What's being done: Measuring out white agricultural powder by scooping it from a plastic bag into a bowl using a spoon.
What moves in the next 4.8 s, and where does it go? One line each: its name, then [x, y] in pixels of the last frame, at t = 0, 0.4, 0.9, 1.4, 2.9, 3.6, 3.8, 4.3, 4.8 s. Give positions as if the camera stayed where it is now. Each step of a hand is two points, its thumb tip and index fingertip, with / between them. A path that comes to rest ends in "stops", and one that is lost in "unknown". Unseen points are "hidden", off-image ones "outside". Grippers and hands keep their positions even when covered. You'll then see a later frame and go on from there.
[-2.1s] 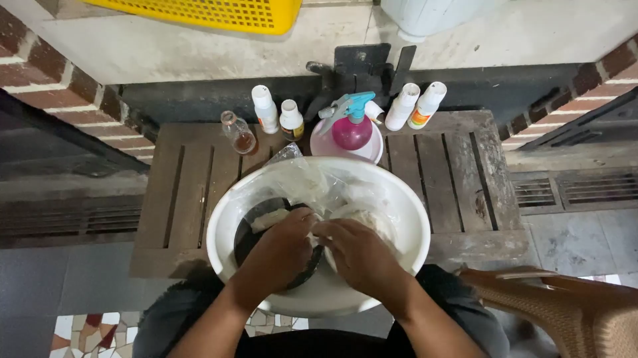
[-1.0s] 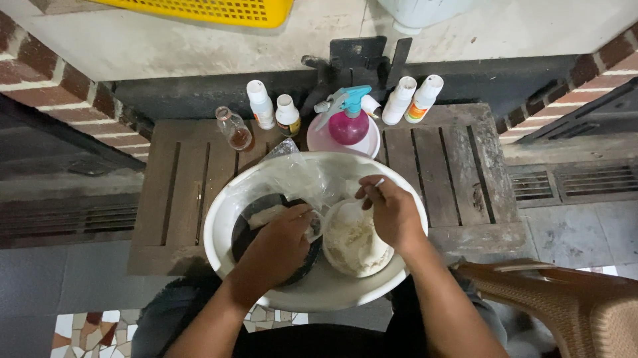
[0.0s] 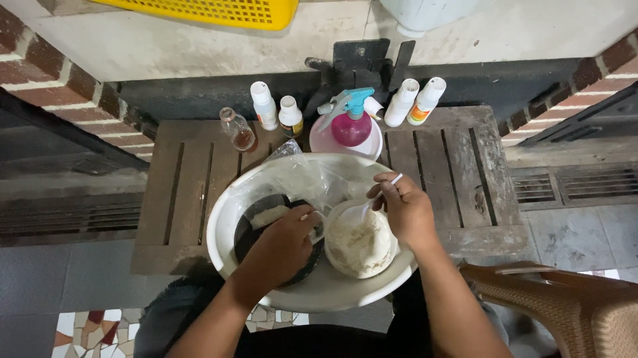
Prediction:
white plastic spoon: [373, 200] [364, 202] [323, 227] [361, 206] [364, 203] [359, 205] [362, 203] [369, 200] [367, 201]
left hand: [308, 235]/[320, 216] [310, 233]/[319, 216] [309, 234]/[317, 213] [307, 231]/[312, 212] [309, 233]/[315, 220] [307, 232]/[311, 223] [311, 234]/[316, 223] [300, 232]/[305, 219] [311, 235]/[316, 219]
right hand: [387, 185]/[375, 180] [379, 185]/[368, 180] [331, 228]/[321, 223] [366, 195]/[360, 194] [370, 190]/[360, 192] [356, 196]/[349, 199] [365, 192]/[356, 196] [374, 187]/[366, 189] [371, 191]/[362, 192]

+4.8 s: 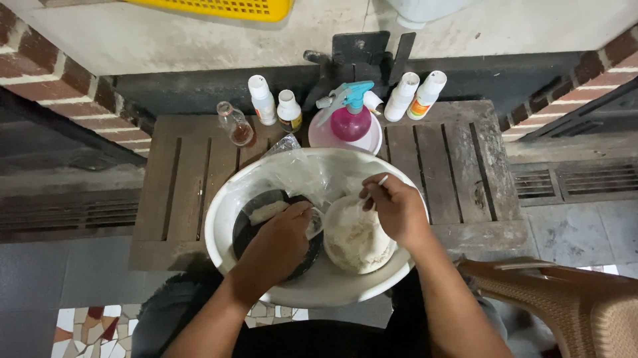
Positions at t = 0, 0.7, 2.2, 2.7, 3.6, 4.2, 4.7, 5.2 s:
white plastic spoon: [366, 197] [367, 199] [364, 197] [357, 197] [369, 195] [363, 199] [357, 203] [351, 206]
right hand: [370, 187]/[361, 188] [375, 184]/[365, 184] [371, 186]/[359, 185] [369, 185]/[353, 186] [387, 179]/[374, 175] [329, 229]/[316, 225] [359, 191]/[353, 193] [350, 198]/[343, 199]

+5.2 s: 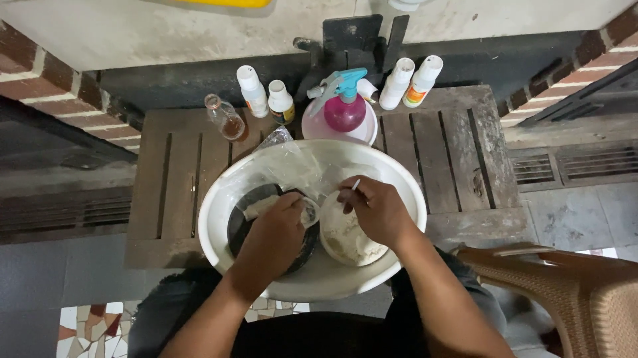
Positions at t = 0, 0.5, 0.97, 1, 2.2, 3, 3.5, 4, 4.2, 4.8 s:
white plastic spoon: [347, 198] [352, 192] [359, 188] [359, 188] [358, 189] [355, 190] [360, 189] [347, 192] [347, 190] [365, 190]
right hand: [345, 190]/[339, 191] [354, 180]/[347, 181] [365, 178]/[360, 178] [365, 178]/[361, 179] [360, 179]/[356, 189] [357, 177]/[350, 182] [370, 178]/[360, 169] [358, 182]/[347, 177] [360, 181]/[348, 176] [384, 172]/[371, 166]

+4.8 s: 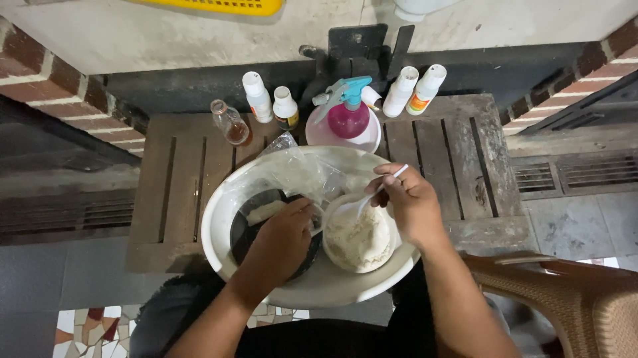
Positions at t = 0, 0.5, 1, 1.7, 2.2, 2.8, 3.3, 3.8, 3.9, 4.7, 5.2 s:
white plastic spoon: [369, 197] [339, 212] [349, 200] [366, 195] [352, 201] [355, 201] [371, 197] [329, 217] hidden hidden hidden
left hand: [309, 225]/[316, 209] [311, 225]/[316, 208] [305, 221]/[306, 201] [303, 230]/[309, 214] [307, 228]/[313, 210] [309, 228]/[314, 209] [306, 226]/[313, 208] [307, 228]/[315, 213] [310, 229]/[317, 218] [308, 227]/[315, 209] [304, 228]/[312, 210]
right hand: [388, 179]/[374, 173] [341, 207]/[333, 206] [363, 188]/[357, 185] [371, 185]/[362, 181] [359, 187]/[349, 191] [361, 187]/[351, 187] [385, 179]/[373, 175] [335, 211]/[326, 209] [323, 230]/[313, 220] stops

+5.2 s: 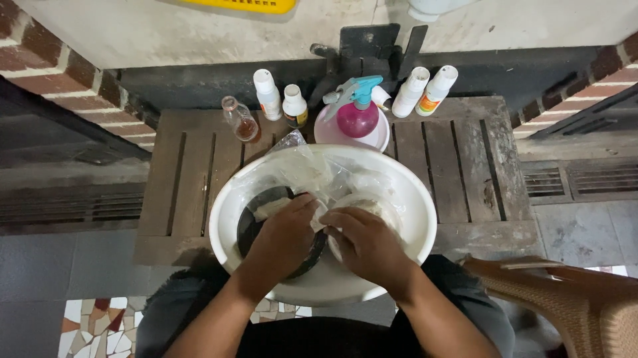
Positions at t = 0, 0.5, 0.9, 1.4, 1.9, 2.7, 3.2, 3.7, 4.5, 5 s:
white plastic spoon: hidden [377, 196] [403, 198] stops
small clear pouch with powder: [318, 216] [315, 213] [325, 219] [330, 216] [343, 198] [334, 207] [314, 200] [281, 203] [280, 217] [267, 211]
left hand: [311, 226]/[320, 208] [305, 220]/[318, 207] [308, 220]/[328, 207] [305, 204]/[319, 186] [329, 215]/[324, 198] [313, 197]/[322, 197] [296, 201]/[297, 188] [258, 204]/[261, 176] [255, 190]/[259, 179] [275, 176]/[272, 160]
right hand: [330, 228]/[322, 222] [381, 187]/[381, 173] [387, 182]/[410, 164] [337, 220]/[327, 211] [350, 207]/[339, 194] [334, 212]/[334, 204] [342, 206]/[340, 188] [354, 195]/[349, 183] [360, 189]/[356, 181] [356, 192]/[351, 186]

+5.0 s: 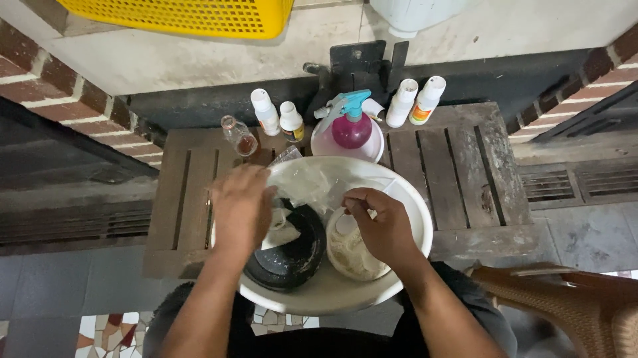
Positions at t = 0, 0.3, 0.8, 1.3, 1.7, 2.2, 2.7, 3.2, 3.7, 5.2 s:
clear plastic packet: [288, 155] [288, 155] [273, 156] [321, 203] [319, 205] [318, 212] [319, 209] [317, 213] [322, 220] [318, 232]
left hand: [273, 188]/[270, 173] [303, 192]/[294, 180] [278, 193]/[280, 186] [332, 232]/[328, 220] [306, 213]/[310, 209] [297, 209]/[319, 216] [314, 236]/[312, 233] [300, 236]/[298, 244] [315, 236]/[309, 238] [308, 240]/[292, 257]
right hand: [350, 201]/[345, 195] [353, 200]/[348, 193] [355, 199]/[350, 193] [338, 223]/[333, 204] [348, 219]/[343, 217] [348, 220]/[346, 204] [340, 221]/[348, 220] [330, 233]/[335, 238] [337, 246]/[339, 244] [322, 259]/[330, 259]

